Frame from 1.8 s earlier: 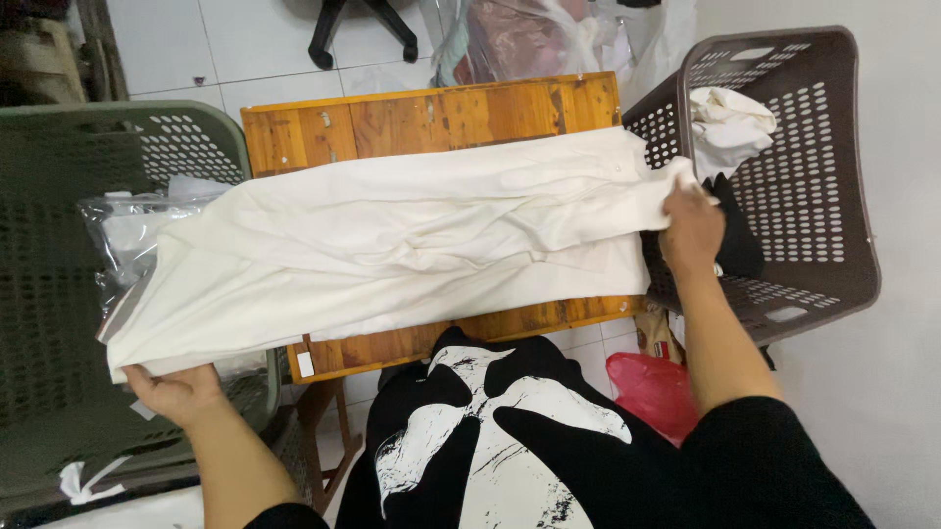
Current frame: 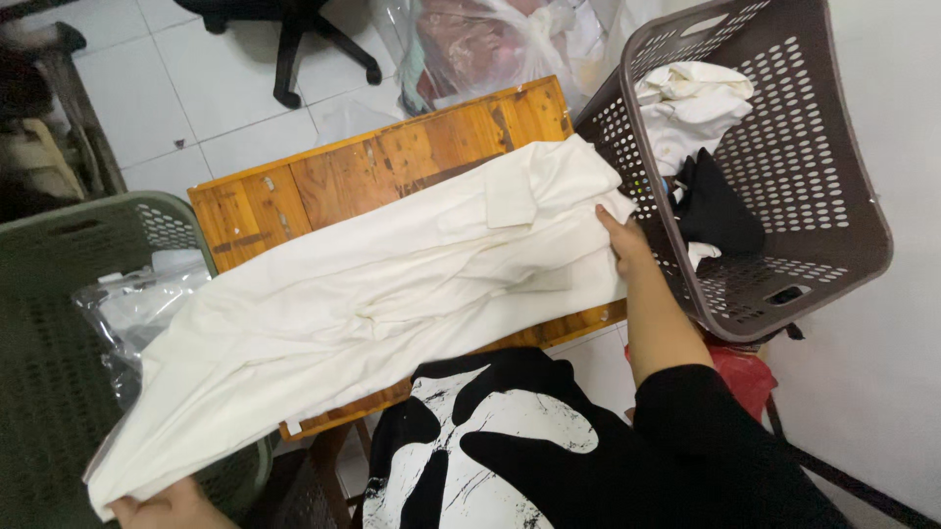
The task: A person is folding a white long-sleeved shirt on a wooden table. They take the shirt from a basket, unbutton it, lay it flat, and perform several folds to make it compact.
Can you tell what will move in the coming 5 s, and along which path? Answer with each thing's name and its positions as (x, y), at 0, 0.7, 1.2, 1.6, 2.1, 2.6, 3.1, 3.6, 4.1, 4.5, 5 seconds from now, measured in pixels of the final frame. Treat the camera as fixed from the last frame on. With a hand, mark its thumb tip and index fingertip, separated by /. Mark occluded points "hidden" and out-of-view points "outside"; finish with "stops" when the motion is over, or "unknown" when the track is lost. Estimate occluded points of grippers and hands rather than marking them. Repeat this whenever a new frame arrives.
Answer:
white long-sleeved shirt: (375, 301) (380, 310) (322, 330) (340, 318) (356, 320) (365, 321) (378, 307) (377, 299) (379, 312) (375, 312) (359, 326)
left hand: outside/(94, 502) (141, 474)/(143, 438) (134, 475)/(136, 437) (204, 437)/(176, 445) (321, 364)/(302, 354) (406, 272)/(396, 247) (368, 233)/(360, 234) (403, 316)/(402, 310) (455, 319)/(421, 301) (439, 325)/(428, 310) (447, 368)/(398, 357)
right hand: (596, 205)/(607, 211) (641, 209)/(659, 190) (408, 374)/(383, 323) (464, 375)/(454, 319) (433, 346)/(431, 332) (414, 241)/(404, 235) (458, 213)/(453, 200) (430, 297)/(416, 294) (410, 276)/(397, 266) (411, 279)/(406, 272) (480, 279)/(473, 256)

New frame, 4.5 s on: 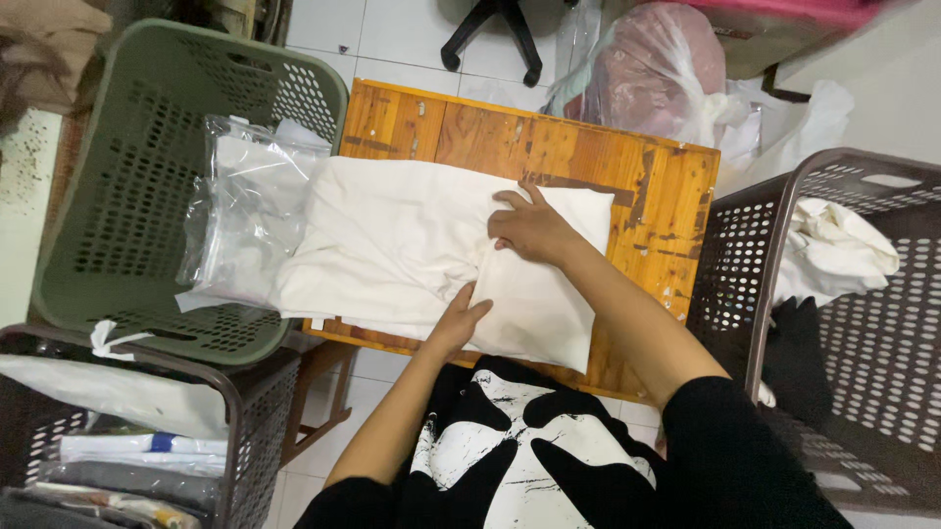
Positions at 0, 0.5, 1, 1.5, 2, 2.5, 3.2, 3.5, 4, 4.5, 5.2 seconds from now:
left hand: (499, 300)/(492, 283) (483, 341)/(444, 307) (447, 335)/(424, 301) (552, 267)/(563, 265) (557, 271)/(555, 269) (561, 264)/(554, 256) (558, 262)/(553, 264) (559, 274)/(562, 266) (564, 272)/(563, 269) (558, 267)/(558, 269) (556, 269)/(553, 271)
right hand: (496, 247)/(494, 239) (563, 278)/(568, 255) (564, 347)/(566, 315) (571, 278)/(575, 267) (566, 284)/(569, 272) (574, 279)/(577, 280) (567, 279)/(571, 275) (569, 279)/(571, 271) (573, 285)/(575, 282) stops

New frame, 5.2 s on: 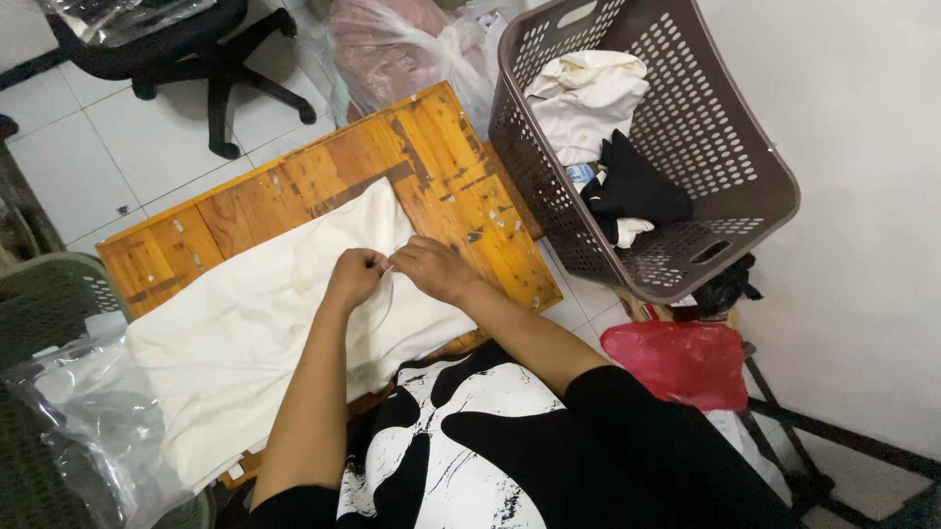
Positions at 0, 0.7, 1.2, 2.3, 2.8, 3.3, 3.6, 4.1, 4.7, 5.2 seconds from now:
white long-sleeved shirt: (294, 326) (297, 328) (296, 323) (290, 332) (280, 341) (280, 340) (289, 335) (296, 336) (273, 353) (276, 355)
left hand: (386, 266)/(387, 269) (392, 267)/(391, 265) (385, 258)/(384, 254) (332, 300)/(307, 291) (302, 275)/(278, 260) (310, 247)/(289, 238) (316, 291)/(313, 292) (335, 303)/(330, 304) (336, 334)/(343, 339) (361, 355)/(339, 353)
right hand: (393, 267)/(399, 266) (399, 261)/(399, 258) (397, 251)/(400, 249) (415, 260)/(434, 249) (401, 271)/(401, 236) (395, 282)/(390, 248) (351, 317)/(337, 292) (338, 288)/(337, 283) (326, 294)/(333, 288) (315, 286)/(288, 252)

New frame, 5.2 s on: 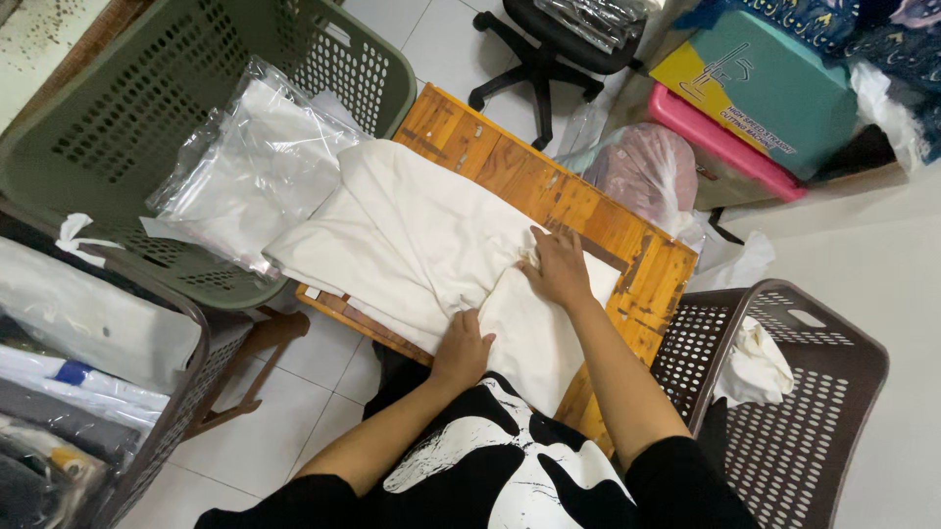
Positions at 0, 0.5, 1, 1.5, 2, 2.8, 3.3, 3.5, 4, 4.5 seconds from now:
white long-sleeved shirt: (444, 267) (446, 267) (450, 264) (455, 272) (453, 264) (530, 296) (494, 253) (475, 236) (471, 223) (473, 237)
left hand: (491, 335)/(477, 315) (490, 330)/(482, 298) (508, 275)/(498, 274) (508, 283)/(497, 267) (524, 316)/(528, 279) (607, 381)/(617, 347) (538, 276)/(544, 269) (436, 241)/(458, 234) (402, 188)/(389, 158) (408, 242)/(401, 202)
right hand: (520, 264)/(532, 228) (546, 255)/(549, 239) (530, 279)/(530, 277) (531, 262)/(535, 259) (602, 331)/(602, 333) (657, 392)/(681, 390) (525, 294)/(539, 261) (491, 261)/(500, 239) (481, 283)/(517, 264) (504, 297)/(531, 278)

